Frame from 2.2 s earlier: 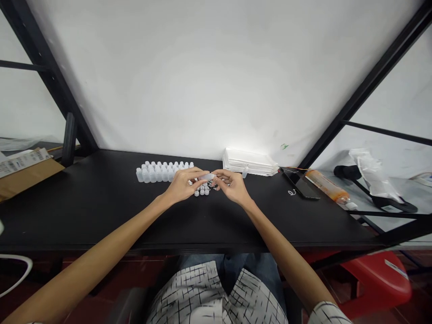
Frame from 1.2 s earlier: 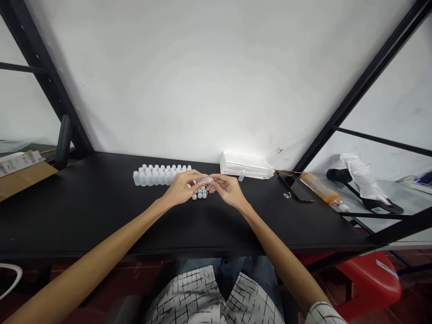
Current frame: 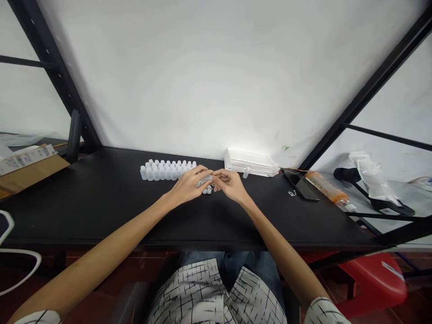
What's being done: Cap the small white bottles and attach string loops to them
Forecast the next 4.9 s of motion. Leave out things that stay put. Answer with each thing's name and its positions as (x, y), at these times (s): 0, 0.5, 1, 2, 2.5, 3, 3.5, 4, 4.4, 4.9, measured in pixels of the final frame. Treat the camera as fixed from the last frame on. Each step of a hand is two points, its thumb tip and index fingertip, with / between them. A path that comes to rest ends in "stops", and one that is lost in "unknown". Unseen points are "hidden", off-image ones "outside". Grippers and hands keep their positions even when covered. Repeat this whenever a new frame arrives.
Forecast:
small translucent white bottle: (205, 179) (191, 165) (194, 171) (197, 179) (200, 180) (202, 181) stops
small white bottle cap: hidden hidden hidden (203, 177) (206, 177) (206, 178) (205, 179) (204, 180) (204, 181) (206, 186)
white string loop: (211, 176) (204, 161) (193, 160) hidden hidden hidden hidden hidden hidden hidden
left hand: (210, 180)/(214, 175) (197, 164)/(198, 162) (201, 161)/(195, 166) (205, 169)/(199, 174) (204, 171)/(201, 176) (205, 171)/(202, 176) (205, 171)/(202, 176) (204, 172)/(203, 177) stops
right hand: (211, 177)/(211, 176) (205, 179)/(205, 179) (203, 184)/(201, 187) (202, 177)/(202, 178) (203, 180)/(203, 178) (203, 180)/(204, 177) (203, 178)/(207, 183) (203, 177)/(208, 186) stops

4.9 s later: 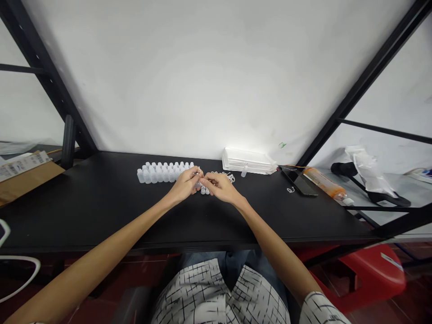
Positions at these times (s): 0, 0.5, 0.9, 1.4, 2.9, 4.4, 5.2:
small translucent white bottle: (198, 184) (203, 190) (199, 183) (198, 182) (254, 162) (248, 171) (248, 171)
small white bottle cap: (204, 186) (207, 190) (205, 180) (204, 177) (260, 158) (249, 167) (249, 167)
white string loop: hidden (212, 176) (210, 173) (209, 173) (264, 157) hidden hidden
left hand: (204, 174)/(200, 178) (213, 181)/(210, 185) (210, 173)/(209, 169) (207, 171)/(207, 168) (189, 164)/(189, 165) (188, 173)/(188, 173) (193, 165)/(190, 165)
right hand: (200, 179)/(206, 188) (206, 175)/(205, 176) (211, 169)/(209, 171) (211, 170)/(210, 172) (266, 155)/(264, 156) (265, 160)/(261, 159) (226, 177)/(224, 179)

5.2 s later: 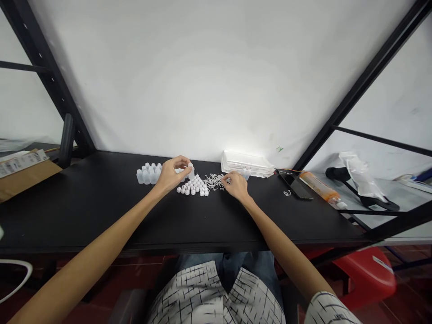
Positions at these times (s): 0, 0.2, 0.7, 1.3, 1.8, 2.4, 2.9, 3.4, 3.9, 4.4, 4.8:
small translucent white bottle: (189, 167) (192, 170) (201, 180) (205, 183) stops
white string loop: hidden (226, 174) (213, 177) (208, 180) (200, 179) hidden hidden hidden hidden hidden hidden
left hand: (194, 167)/(190, 167) (198, 168)/(198, 169) (205, 177)/(209, 180) (206, 181)/(212, 179) (207, 182)/(212, 172) (208, 179)/(209, 184) (208, 182)/(212, 181) stops
right hand: (225, 180)/(223, 182) (227, 175)/(225, 177) (214, 178)/(212, 178) (209, 182)/(207, 182) (208, 185)/(204, 183) (211, 183)/(209, 181) (212, 182)/(209, 182) (213, 181)/(211, 181) (212, 182)/(208, 178) (213, 181)/(210, 179) (213, 184)/(210, 181)

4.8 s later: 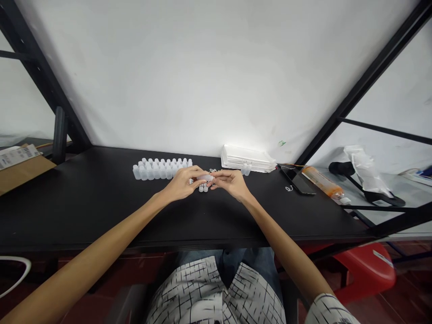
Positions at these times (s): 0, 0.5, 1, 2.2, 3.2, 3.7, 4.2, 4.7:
small translucent white bottle: (206, 178) (205, 179) (206, 175) (197, 168) (204, 178) stops
small white bottle cap: hidden hidden hidden hidden (213, 174) (213, 177) (213, 180) (213, 202)
white string loop: hidden hidden hidden (206, 160) hidden hidden (216, 190) hidden
left hand: (208, 180)/(212, 177) (207, 180)/(214, 177) (210, 177)/(212, 172) (204, 171)/(200, 164) (210, 181)/(209, 176) (209, 182)/(211, 178) stops
right hand: (212, 180)/(209, 177) (212, 180)/(210, 177) (212, 178)/(211, 172) (212, 181)/(210, 180) (216, 171)/(215, 173) (212, 179)/(210, 175) (211, 174)/(220, 188) (214, 173)/(214, 175)

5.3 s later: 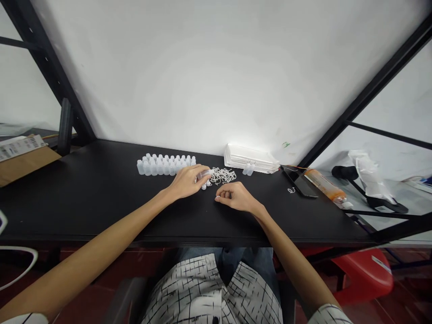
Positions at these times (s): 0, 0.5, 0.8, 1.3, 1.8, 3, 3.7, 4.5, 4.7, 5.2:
small translucent white bottle: (204, 174) (200, 174) (200, 173) (204, 177) (207, 184) (207, 184) (206, 185) (206, 184) (206, 185) (199, 166)
small white bottle cap: (217, 198) (222, 177) (213, 165) (210, 174) (213, 181) (213, 182) (212, 182) (206, 171) (205, 168) (201, 160)
white string loop: hidden hidden hidden (205, 189) (206, 196) (206, 197) (206, 197) (206, 197) (208, 197) (208, 176)
left hand: (210, 175)/(209, 173) (210, 168)/(197, 177) (215, 175)/(206, 179) (215, 181)/(211, 185) (216, 190)/(209, 193) (217, 189)/(210, 192) (216, 190)/(211, 193) (217, 189)/(214, 190) (218, 190)/(212, 191) (213, 167)/(199, 174)
right hand: (216, 200)/(217, 200) (220, 178)/(220, 177) (212, 167)/(212, 164) (209, 175)/(207, 173) (213, 170)/(217, 184) (209, 184)/(209, 181) (208, 183)/(214, 189) (208, 180)/(217, 189) (209, 179)/(219, 190) (207, 180)/(208, 176)

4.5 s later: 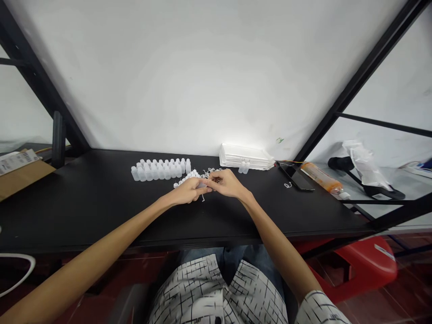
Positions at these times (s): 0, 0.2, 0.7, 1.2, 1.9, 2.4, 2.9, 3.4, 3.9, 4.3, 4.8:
small translucent white bottle: (202, 185) (201, 186) (192, 168) (194, 171) (195, 174) (196, 175) (197, 177) (198, 176) (216, 167) (269, 165) (252, 169)
small white bottle cap: (200, 172) (198, 170) (194, 162) (197, 165) (202, 170) (203, 172) (203, 175) (206, 175) (224, 162) (275, 161) (255, 164)
white string loop: (203, 198) (204, 198) (202, 177) (203, 172) (208, 169) (207, 171) (207, 173) (210, 173) (229, 158) hidden hidden
left hand: (212, 190)/(210, 190) (213, 191)/(208, 192) (205, 168)/(193, 176) (207, 170)/(199, 176) (206, 170)/(203, 173) (208, 172)/(204, 175) (209, 176)/(204, 180) (210, 174)/(204, 180) (204, 167)/(210, 167) (181, 164)/(178, 173) (177, 165)/(173, 171)
right hand: (203, 181)/(212, 189) (203, 181)/(215, 190) (201, 182)/(203, 177) (205, 171)/(206, 171) (210, 167)/(210, 167) (209, 169)/(209, 168) (209, 174)/(208, 175) (208, 174)/(207, 173) (232, 158)/(232, 159) (280, 158)/(279, 158) (258, 164)/(256, 164)

